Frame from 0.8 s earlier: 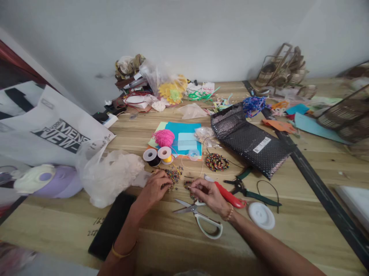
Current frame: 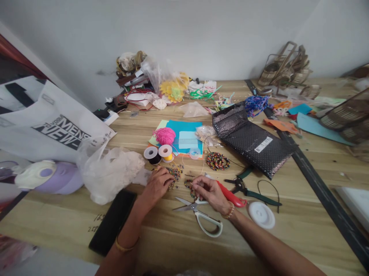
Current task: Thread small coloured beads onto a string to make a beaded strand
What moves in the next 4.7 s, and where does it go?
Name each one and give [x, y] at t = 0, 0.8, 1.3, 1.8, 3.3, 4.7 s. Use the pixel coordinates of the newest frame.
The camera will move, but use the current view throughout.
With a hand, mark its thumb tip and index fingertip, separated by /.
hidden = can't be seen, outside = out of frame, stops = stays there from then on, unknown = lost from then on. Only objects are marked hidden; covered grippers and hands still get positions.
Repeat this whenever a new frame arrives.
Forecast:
left hand: [173, 180]/[175, 181] [179, 181]/[180, 183] [185, 183]/[185, 184] [187, 184]/[186, 184] [188, 186]/[189, 185] [189, 186]/[189, 186]

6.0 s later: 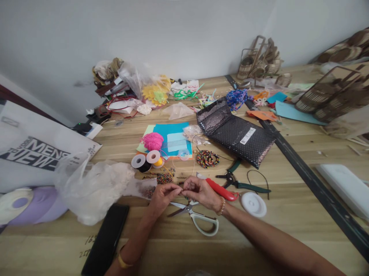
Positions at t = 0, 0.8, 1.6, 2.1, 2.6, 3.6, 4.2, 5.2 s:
multicoloured beaded strand: [187, 197] [185, 197] [189, 196] [190, 190] [190, 190] [188, 188] [186, 190] hidden
left hand: [181, 190]/[182, 194] [184, 188]/[185, 192] [189, 194]/[193, 197] [186, 181]/[187, 183] [184, 183]/[186, 183] [190, 182]/[190, 183] [186, 161]/[191, 152] [181, 156]/[184, 147]
right hand: [181, 193]/[185, 192] [185, 193]/[184, 188] [190, 180]/[193, 182] [191, 178]/[195, 181] [190, 178]/[194, 181] [191, 179]/[193, 183] [188, 188]/[190, 192] outside/[217, 270]

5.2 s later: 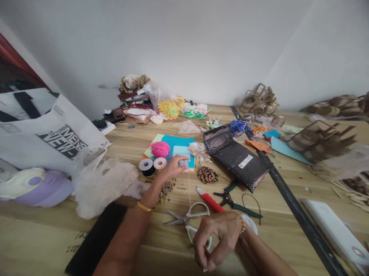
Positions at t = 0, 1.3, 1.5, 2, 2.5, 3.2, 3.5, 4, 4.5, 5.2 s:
multicoloured beaded strand: hidden [212, 267] [199, 233] [192, 207] [187, 189] [184, 194] [186, 192] [184, 196] stops
left hand: [186, 167]/[189, 160] [182, 163]/[188, 153] [191, 171]/[196, 168] [192, 204]/[191, 208] [192, 179]/[192, 181] [187, 192]/[187, 193] [187, 192]/[189, 191] [187, 193]/[188, 197] [185, 189]/[184, 196] [185, 192]/[184, 196]
right hand: outside [223, 270]/[219, 264] [211, 240]/[210, 239] [195, 202]/[196, 204] [192, 177]/[192, 179] [186, 188]/[188, 191] [188, 186]/[189, 190] [186, 188]/[187, 192] [186, 187]/[186, 191] [188, 191]/[183, 181]

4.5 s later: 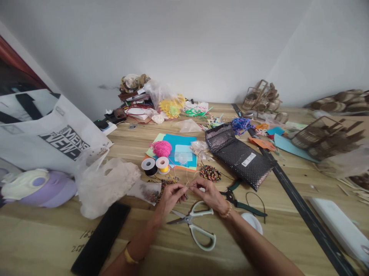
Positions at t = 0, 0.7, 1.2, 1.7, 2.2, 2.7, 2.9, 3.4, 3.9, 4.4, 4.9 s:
multicoloured beaded strand: [183, 197] [186, 197] [185, 197] [182, 200] [184, 195] [181, 191] [182, 190] [181, 190] [186, 193] [186, 193] [185, 196]
left hand: [189, 188]/[187, 195] [189, 191]/[188, 196] [187, 193]/[188, 197] [190, 195]/[190, 193] [188, 195]/[186, 194] [175, 180]/[174, 190] [175, 184]/[179, 186] [179, 184]/[178, 188] [189, 196]/[191, 196] [189, 199]/[189, 199] [191, 200]/[187, 202]
right hand: [189, 187]/[189, 191] [192, 190]/[186, 181] [189, 192]/[185, 194] [193, 187]/[190, 192] [196, 184]/[194, 188] [191, 189]/[190, 194] [193, 187]/[192, 192] [192, 188]/[189, 192] [190, 192]/[186, 195] [189, 194]/[186, 196] [188, 195]/[185, 199]

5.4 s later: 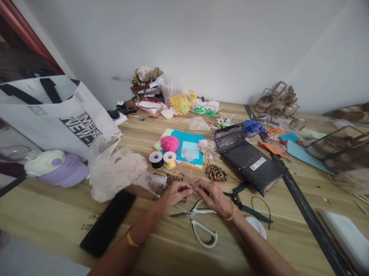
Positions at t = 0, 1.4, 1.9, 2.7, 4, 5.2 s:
multicoloured beaded strand: [186, 197] [192, 189] [193, 191] [190, 187] [193, 189] [188, 193]
left hand: [195, 191]/[192, 197] [195, 189]/[192, 189] [196, 194]/[195, 191] [186, 180]/[184, 185] [194, 190]/[191, 194] [192, 187]/[192, 190]
right hand: [195, 189]/[192, 191] [195, 185]/[192, 187] [196, 186]/[194, 190] [199, 181]/[199, 186] [201, 179]/[201, 185] [199, 182]/[198, 187]

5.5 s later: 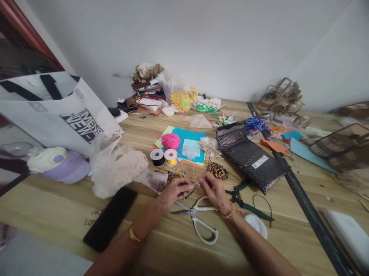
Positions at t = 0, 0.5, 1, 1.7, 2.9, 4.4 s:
multicoloured beaded strand: [190, 192] [190, 193] [188, 193] [186, 192] [186, 195] [188, 201]
left hand: [194, 187]/[191, 190] [191, 191]/[196, 192] [194, 186]/[193, 191] [192, 181]/[189, 190] [195, 187]/[193, 190] [198, 193]/[196, 195]
right hand: [200, 179]/[199, 184] [197, 182]/[196, 187] [195, 185]/[194, 188] [196, 188]/[194, 193] [198, 181]/[198, 186] [194, 185]/[194, 190]

